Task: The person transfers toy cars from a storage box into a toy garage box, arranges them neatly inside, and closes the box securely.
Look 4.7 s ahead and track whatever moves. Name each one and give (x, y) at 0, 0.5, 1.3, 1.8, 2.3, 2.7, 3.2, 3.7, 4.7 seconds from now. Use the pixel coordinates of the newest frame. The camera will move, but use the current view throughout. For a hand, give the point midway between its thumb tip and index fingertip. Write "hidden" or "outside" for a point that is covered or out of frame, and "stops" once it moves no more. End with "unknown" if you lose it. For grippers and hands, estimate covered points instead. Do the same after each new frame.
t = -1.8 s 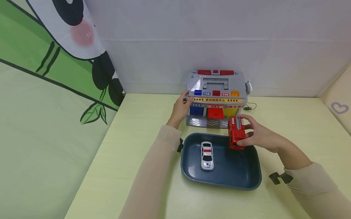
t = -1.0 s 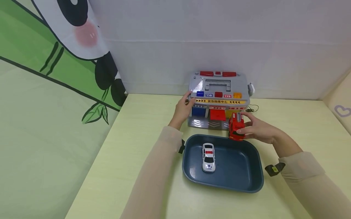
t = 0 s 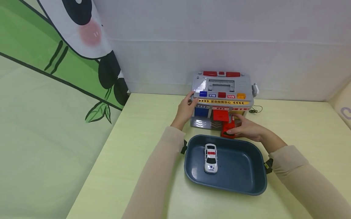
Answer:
red toy fire truck: (229, 128) (225, 128) (220, 127) (220, 126) (220, 125) (219, 124) hidden hidden hidden
right hand: (223, 122) (220, 123) (215, 122) (218, 124) (219, 126) (219, 127) (218, 125) (221, 122) (222, 110)

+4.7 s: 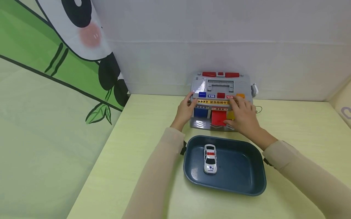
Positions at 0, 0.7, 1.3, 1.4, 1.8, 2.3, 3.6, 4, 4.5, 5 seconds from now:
right hand: (221, 111) (220, 108) (220, 108) (220, 108) (221, 107) (224, 109) (241, 102) (241, 99) (240, 97) (238, 97)

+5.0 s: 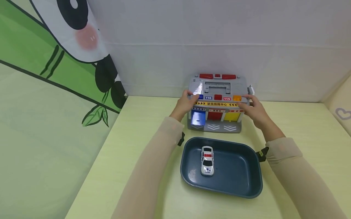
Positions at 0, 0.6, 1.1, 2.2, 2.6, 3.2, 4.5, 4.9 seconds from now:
left hand: (191, 95) (189, 97) (187, 104) (199, 135) (202, 146) (202, 153) (202, 158) (203, 160)

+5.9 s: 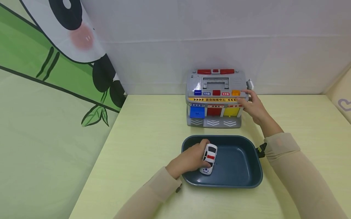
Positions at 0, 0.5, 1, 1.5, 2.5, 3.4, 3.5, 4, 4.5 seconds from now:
white toy police car: (208, 159) (205, 151) (196, 139) (193, 129) (196, 126) (196, 122) (197, 122) hidden hidden
left hand: (204, 153) (201, 144) (190, 132) (188, 122) (189, 120) (186, 115) (186, 115) (188, 116) (185, 112)

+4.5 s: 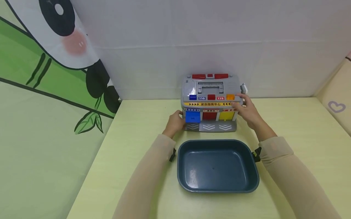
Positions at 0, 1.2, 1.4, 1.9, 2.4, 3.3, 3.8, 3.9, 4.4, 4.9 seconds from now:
left hand: (181, 116) (181, 116) (180, 116) (180, 116) (180, 116) (181, 118) (180, 116) (180, 114) (177, 101) (184, 103)

